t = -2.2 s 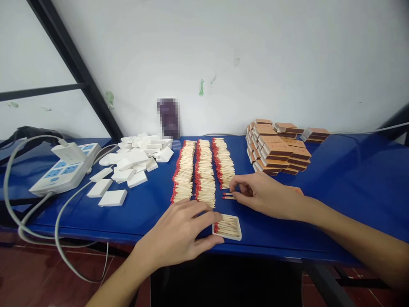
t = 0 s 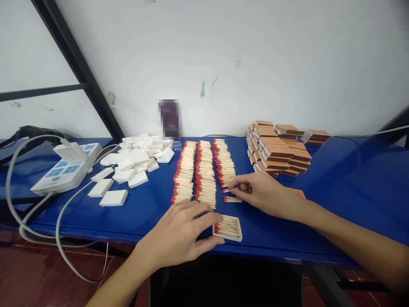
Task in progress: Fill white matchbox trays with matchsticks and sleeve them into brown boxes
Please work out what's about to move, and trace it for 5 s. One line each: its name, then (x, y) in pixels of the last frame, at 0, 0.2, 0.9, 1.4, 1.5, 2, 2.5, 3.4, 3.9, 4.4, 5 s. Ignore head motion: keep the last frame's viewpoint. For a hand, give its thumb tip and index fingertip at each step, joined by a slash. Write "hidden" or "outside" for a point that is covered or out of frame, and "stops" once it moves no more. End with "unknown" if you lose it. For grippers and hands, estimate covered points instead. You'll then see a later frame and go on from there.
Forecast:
right hand: (232, 190)/(230, 196) (231, 191)/(234, 198) (233, 188)/(227, 192) (233, 188)/(226, 192) (232, 187)/(226, 191) (231, 187)/(232, 193) (232, 189)/(235, 198) (232, 182)/(232, 185) (234, 187)/(236, 190) (235, 190)/(235, 190) (233, 183)/(228, 188)

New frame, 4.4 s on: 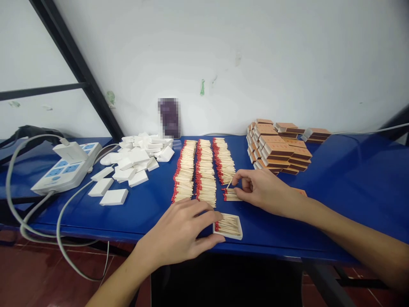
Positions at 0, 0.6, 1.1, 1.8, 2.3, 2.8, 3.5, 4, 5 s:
small bunch of red-tipped matchsticks: (233, 195) (233, 195) (233, 195) (233, 195) (233, 195) (232, 195) (232, 198) (233, 198) (230, 211)
left hand: (225, 237)/(221, 222) (224, 238)/(221, 222) (224, 237)/(222, 221) (222, 238)/(221, 221) (222, 238)/(221, 222) (221, 237)/(220, 222) (222, 238)/(227, 205) (220, 237)/(224, 214) (215, 234)/(221, 199)
right hand: (235, 189)/(235, 189) (233, 182)/(228, 187) (229, 174)/(228, 176) (235, 190)/(235, 197) (235, 187)/(231, 195) (231, 199)/(233, 201) (228, 196)/(235, 202) (230, 196)/(227, 197) (228, 212)/(227, 215)

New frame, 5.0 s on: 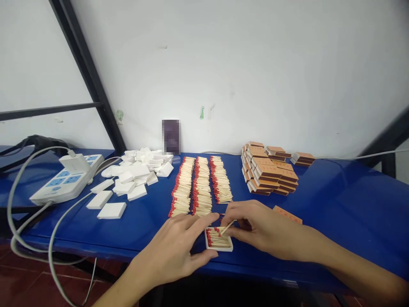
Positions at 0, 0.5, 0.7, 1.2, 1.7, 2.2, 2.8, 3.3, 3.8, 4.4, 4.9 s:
small bunch of red-tipped matchsticks: (225, 229) (220, 238) (220, 238) (220, 238) hidden hidden hidden hidden hidden hidden hidden
few red-tipped matchsticks: hidden (227, 217) (228, 218) (227, 221) (230, 221) (232, 222) (232, 222) (232, 221) (224, 235) (220, 237) hidden
left hand: (211, 253)/(217, 217) (216, 252)/(217, 236) (215, 252)/(217, 232) (216, 253)/(218, 223) (215, 253)/(223, 232) (213, 255)/(222, 239) (215, 259)/(221, 237) (215, 259)/(221, 234) (216, 259)/(220, 228) (219, 254)/(218, 236) (216, 252)/(220, 239)
right hand: (224, 230)/(222, 233) (228, 231)/(226, 228) (226, 218)/(231, 218) (234, 225)/(236, 225) (235, 226)/(240, 224) (235, 227)/(239, 225) (237, 228)/(238, 226) (237, 226)/(238, 226) (232, 243)/(231, 240) (234, 214)/(230, 218) (233, 204)/(233, 211)

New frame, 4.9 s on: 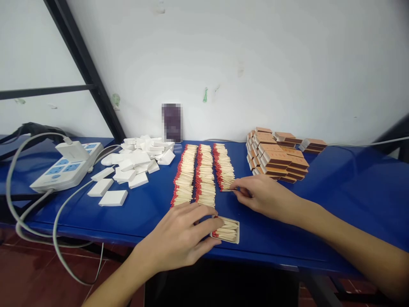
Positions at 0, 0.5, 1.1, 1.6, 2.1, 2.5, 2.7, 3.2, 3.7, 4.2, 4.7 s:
small bunch of red-tipped matchsticks: (228, 190) (228, 190) (229, 197) stops
right hand: (237, 192)/(237, 198) (236, 191)/(229, 192) (233, 197)/(234, 201) (239, 195)/(237, 198) (239, 193)/(237, 199) (232, 199)/(235, 202) (233, 201)/(237, 204) (233, 187)/(233, 189) (233, 189)/(231, 193) (234, 194)/(233, 199) (234, 195)/(236, 199)

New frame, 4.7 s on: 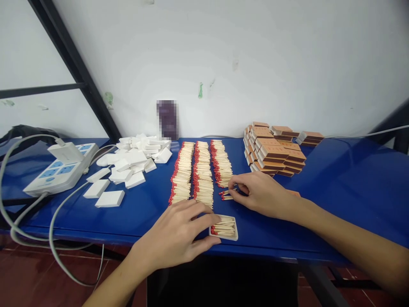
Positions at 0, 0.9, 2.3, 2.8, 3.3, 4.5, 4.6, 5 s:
small bunch of red-tipped matchsticks: (227, 195) (228, 196) (223, 221) (223, 222) hidden hidden hidden hidden
few red-tipped matchsticks: hidden hidden (224, 194) (225, 196) (226, 200) (221, 222) stops
left hand: (220, 239)/(222, 223) (220, 238)/(221, 223) (220, 237)/(224, 206) (221, 236)/(220, 214) (220, 241)/(222, 215) (220, 242)/(220, 220) stops
right hand: (232, 191)/(234, 195) (232, 192)/(232, 196) (226, 227)/(235, 231) (230, 202)/(235, 201) (233, 200)/(239, 205) (227, 228)/(232, 236) (227, 227)/(232, 233) (229, 227)/(236, 232)

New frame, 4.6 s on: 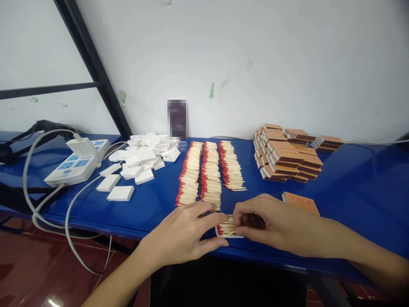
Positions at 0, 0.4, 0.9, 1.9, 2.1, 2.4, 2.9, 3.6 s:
brown matchbox sleeve: (301, 204) (301, 204) (301, 204) (301, 204) (302, 200) (277, 225) (248, 236) hidden
left hand: (226, 244)/(228, 221) (227, 243)/(227, 220) (227, 239)/(236, 225) (218, 232)/(233, 216) (221, 236)/(227, 222) (225, 239)/(230, 216) (227, 252)/(231, 217) (229, 262)/(232, 219)
right hand: (235, 230)/(240, 236) (237, 229)/(244, 236) (237, 224)/(243, 232) (255, 248)/(239, 230) (294, 208)/(281, 197) (275, 233)/(262, 219) (246, 251)/(233, 229) unknown

